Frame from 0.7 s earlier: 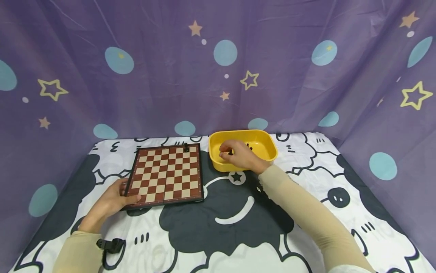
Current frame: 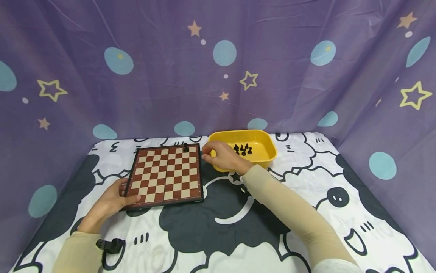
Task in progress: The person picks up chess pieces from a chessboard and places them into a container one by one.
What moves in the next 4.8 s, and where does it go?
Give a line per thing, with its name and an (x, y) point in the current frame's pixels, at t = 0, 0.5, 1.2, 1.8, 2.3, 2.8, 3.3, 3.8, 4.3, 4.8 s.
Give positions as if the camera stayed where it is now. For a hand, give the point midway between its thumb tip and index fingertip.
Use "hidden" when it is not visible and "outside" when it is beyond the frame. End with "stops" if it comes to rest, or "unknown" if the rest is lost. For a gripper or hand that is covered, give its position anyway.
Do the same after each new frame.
black chess piece: (186, 148) (186, 148) (186, 148) (185, 148) (185, 148) (185, 148) (184, 153) (196, 157) (210, 153) (222, 150)
right hand: (196, 155) (187, 151) (181, 146) (180, 144) (179, 146) (178, 146) (178, 150) (189, 154) (203, 151) (216, 148)

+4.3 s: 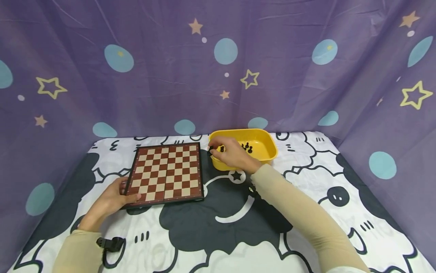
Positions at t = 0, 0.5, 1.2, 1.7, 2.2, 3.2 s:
black chess piece: (211, 152) (222, 149) (223, 153) stops
right hand: (204, 150) (217, 147) (218, 150) (217, 152) (217, 151) (222, 149)

